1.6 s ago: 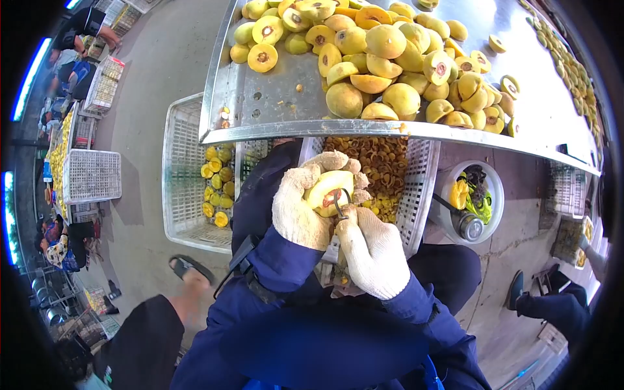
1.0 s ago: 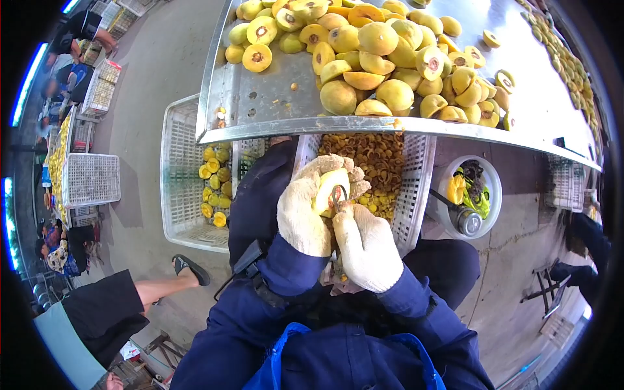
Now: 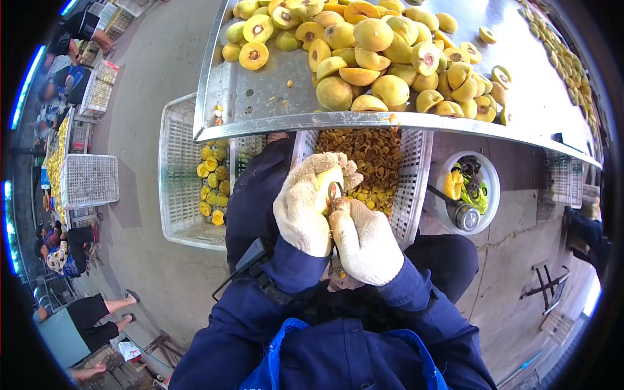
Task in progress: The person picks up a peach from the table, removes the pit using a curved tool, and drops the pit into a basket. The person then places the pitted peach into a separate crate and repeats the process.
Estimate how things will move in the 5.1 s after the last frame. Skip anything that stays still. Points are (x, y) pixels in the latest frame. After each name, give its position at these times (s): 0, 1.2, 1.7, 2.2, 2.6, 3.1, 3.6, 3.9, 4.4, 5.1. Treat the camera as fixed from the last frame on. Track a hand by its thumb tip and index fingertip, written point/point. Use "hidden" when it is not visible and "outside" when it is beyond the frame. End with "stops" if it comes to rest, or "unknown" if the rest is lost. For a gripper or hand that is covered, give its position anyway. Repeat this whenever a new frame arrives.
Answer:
curved pitting tool: (335, 199) (341, 215) (347, 237) (336, 242) (340, 249) (336, 252) (347, 263) (346, 254) (349, 261) (374, 207)
yellow peach half: (329, 185) (347, 193) (364, 204) (349, 210) hidden hidden hidden (361, 231) (357, 239) hidden
left hand: (306, 172)/(330, 159) (347, 146)/(363, 183) (367, 166)/(370, 194) (361, 174)/(365, 198) (364, 201)/(362, 204) (364, 206)/(362, 211) (372, 219)/(371, 223) (372, 205)/(369, 215) (342, 204)/(363, 222) (222, 78)/(212, 60)
right hand: (336, 224)/(334, 219) (354, 217)/(343, 249) (365, 220)/(351, 250) (348, 223)/(339, 254) (347, 233)/(342, 261) (343, 240)/(339, 263) (357, 244)/(348, 276) (352, 245)/(346, 276) (358, 253)/(349, 286) (385, 204)/(355, 217)

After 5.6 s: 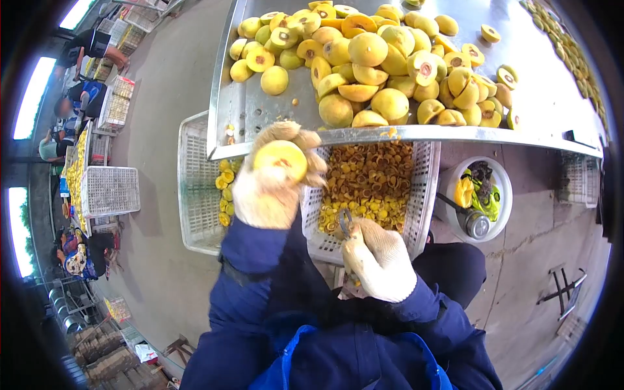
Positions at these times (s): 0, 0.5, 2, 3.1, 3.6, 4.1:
curved pitting tool: (347, 228) (341, 233) (371, 220) (335, 239) (329, 237) (330, 242)
yellow peach half: (280, 162) (326, 226) (332, 280) (304, 227) (319, 231) (324, 236)
left hand: (275, 164)/(294, 128) (327, 222)/(324, 195) (294, 235)/(312, 202) (285, 212)/(312, 195) (292, 214)/(321, 198) (301, 225)/(333, 208)
right hand: (348, 240)/(343, 240) (340, 252)/(337, 246) (353, 240)/(358, 218) (337, 250)/(341, 248) (329, 249)/(340, 248) (327, 256)/(342, 253)

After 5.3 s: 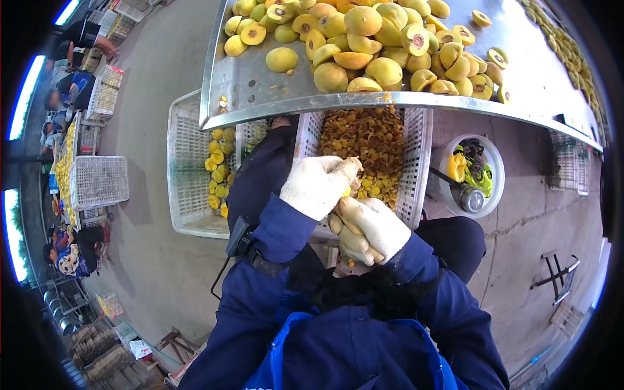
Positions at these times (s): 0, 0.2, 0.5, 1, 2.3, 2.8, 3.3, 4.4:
curved pitting tool: (339, 211) (339, 213) (343, 217) (342, 218) (339, 220) (335, 223) hidden hidden
yellow peach half: (345, 190) (346, 190) (348, 192) hidden (345, 202) (344, 200) (345, 200) (315, 192)
left hand: (352, 167)/(352, 177) (352, 167)/(355, 173) (350, 167)/(351, 178) (353, 186)/(353, 195) (349, 176)/(353, 189) (345, 172)/(350, 188) (346, 172)/(350, 191) (286, 155)/(319, 163)
right hand: (349, 198)/(338, 233) (348, 199)/(340, 232) (350, 202)/(341, 236) (349, 212)/(348, 245) (345, 210)/(343, 242) (341, 212)/(341, 243) (342, 215)/(341, 248) (382, 191)/(358, 204)

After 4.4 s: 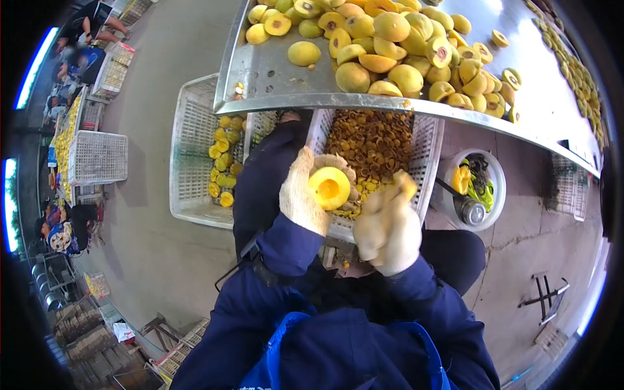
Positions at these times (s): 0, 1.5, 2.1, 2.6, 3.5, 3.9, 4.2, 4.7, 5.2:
curved pitting tool: hidden (350, 182) (365, 180) (368, 201) (395, 165) (386, 169) (385, 167) (358, 181) (361, 180)
yellow peach half: (303, 54) (348, 169) (374, 158) (384, 181) hidden hidden hidden hidden hidden
large orange-yellow peach half: (352, 78) (352, 78) (352, 78) (352, 78) (356, 81) (323, 61) (360, 140) (348, 167) (358, 168)
left hand: (303, 149)/(335, 160) (329, 142)/(356, 145) (347, 124)/(367, 136) (385, 154)/(389, 171) (366, 61)/(352, 38) (321, 63)/(321, 43) (356, 147)/(359, 113) (338, 138)/(355, 135) (339, 139)/(362, 143)
right hand: (396, 194)/(371, 204) (350, 194)/(361, 197) (376, 182)/(366, 220) (380, 197)/(371, 237) (402, 165)/(375, 182) (390, 172)/(369, 189) (386, 175)/(369, 187) (354, 196)/(359, 196) (354, 193)/(364, 196)

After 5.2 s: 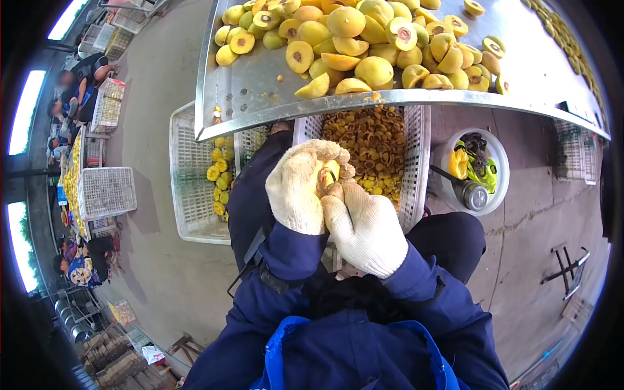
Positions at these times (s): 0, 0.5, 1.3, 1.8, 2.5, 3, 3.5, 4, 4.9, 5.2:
curved pitting tool: (331, 187) (338, 190) (362, 184) (350, 169) (375, 173) (338, 193) (342, 206) (384, 176) (353, 175) (370, 166)
large orange-yellow peach half: (329, 175) (331, 178) (223, 149) hidden hidden hidden hidden hidden hidden hidden
small yellow peach half: (242, 42) (242, 42) (242, 42) (269, 82) (330, 185) (333, 179) (343, 189) (314, 161) (328, 171) (232, 169)
left hand: (297, 151)/(326, 149) (315, 119)/(348, 157) (224, 99)/(222, 90) (266, 63)/(266, 66) (314, 153)/(343, 153) (299, 147)/(336, 145) (319, 158)/(354, 163) (295, 145)/(325, 137) (308, 161)/(319, 149) (233, 158)/(229, 144)
right hand: (325, 201)/(338, 202) (345, 196)/(345, 230) (378, 177)/(347, 198) (361, 166)/(338, 194) (375, 187)/(358, 208) (337, 214)/(341, 205) (353, 209)/(346, 241) (406, 172)/(369, 200) (348, 186)/(362, 185) (363, 174)/(372, 178)

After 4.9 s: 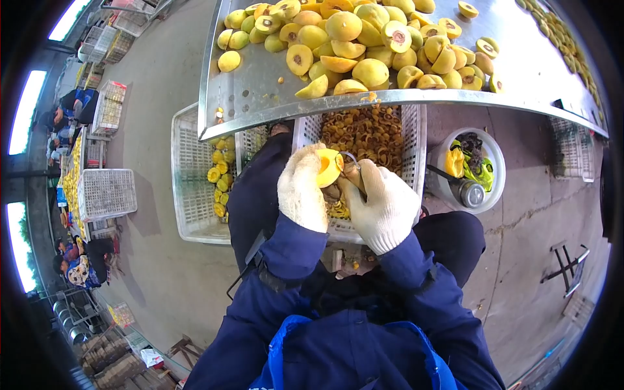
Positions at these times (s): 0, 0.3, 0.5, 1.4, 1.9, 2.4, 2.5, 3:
curved pitting tool: (351, 170) (367, 162) (356, 175) (322, 202) (331, 190) (328, 190) (331, 191) (339, 209)
small yellow peach half: (328, 167) (232, 163) hidden hidden hidden hidden hidden hidden
small yellow peach half: (229, 61) (229, 61) (229, 61) (297, 187) (321, 181) (321, 178) (326, 177) (322, 190)
left hand: (308, 156)/(318, 147) (236, 154)/(232, 141) (215, 74)/(208, 57) (258, 211)/(292, 142) (294, 158)/(318, 153) (291, 148)/(323, 159) (302, 141)/(330, 158) (289, 159)/(320, 169)
right hand: (347, 180)/(360, 179) (360, 170)/(369, 174) (351, 178)/(355, 192) (327, 217)/(324, 226) (332, 205)/(335, 210) (340, 184)/(332, 219) (347, 180)/(338, 220) (367, 194)/(355, 235)

